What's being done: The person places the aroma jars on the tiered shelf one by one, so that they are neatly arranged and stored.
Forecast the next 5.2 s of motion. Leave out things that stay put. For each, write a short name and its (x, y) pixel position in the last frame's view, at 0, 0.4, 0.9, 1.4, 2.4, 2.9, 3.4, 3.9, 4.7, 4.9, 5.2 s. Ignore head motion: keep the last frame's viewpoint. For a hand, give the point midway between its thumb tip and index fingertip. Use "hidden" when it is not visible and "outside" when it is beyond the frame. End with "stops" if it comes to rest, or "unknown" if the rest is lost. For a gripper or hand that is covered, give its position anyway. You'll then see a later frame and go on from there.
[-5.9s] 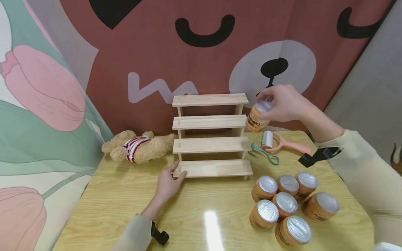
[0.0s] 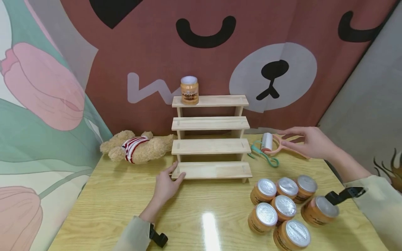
orange aroma jar: (305, 188) (305, 188) (305, 188) (305, 188) (297, 172) (292, 159) (282, 143) (273, 133) (260, 112) (257, 107) (252, 102)
right hand: (282, 140) (289, 154) (297, 171) (301, 183) (295, 172) (291, 157) (283, 140) (275, 129) (265, 105) (261, 100) (255, 94)

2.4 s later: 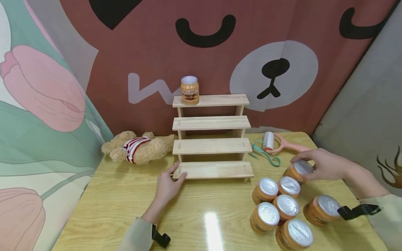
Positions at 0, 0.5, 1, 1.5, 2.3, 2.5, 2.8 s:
orange aroma jar: (298, 172) (293, 158) (283, 142) (274, 132) (261, 111) (257, 106) (253, 101)
right hand: (297, 171) (292, 156) (284, 139) (276, 128) (266, 104) (262, 99) (256, 93)

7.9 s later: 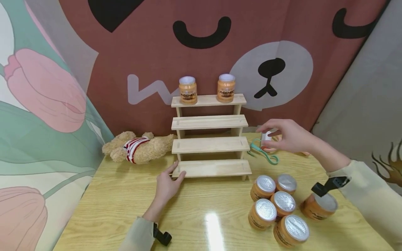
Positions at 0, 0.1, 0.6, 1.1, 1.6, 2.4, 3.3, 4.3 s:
orange aroma jar: (263, 188) (263, 188) (263, 188) (263, 188) (262, 188) (258, 165) (224, 124) (197, 111)
right hand: (261, 139) (261, 143) (262, 163) (261, 180) (260, 186) (258, 164) (225, 119) (196, 104)

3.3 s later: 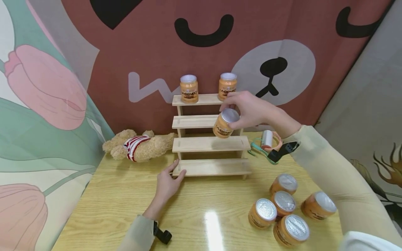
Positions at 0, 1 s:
orange aroma jar: (225, 123) (199, 110)
right hand: (227, 119) (197, 103)

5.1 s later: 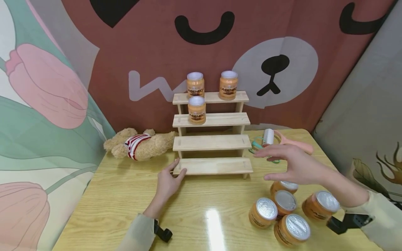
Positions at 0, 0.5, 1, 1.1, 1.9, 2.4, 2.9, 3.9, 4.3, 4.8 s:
orange aroma jar: (263, 213) (263, 213) (263, 213) (263, 213) (259, 191) (254, 171) (251, 154) (241, 128) (237, 120) (231, 115)
right hand: (261, 168) (260, 200) (261, 217) (262, 217) (258, 191) (256, 171) (252, 153) (243, 125) (239, 116) (233, 111)

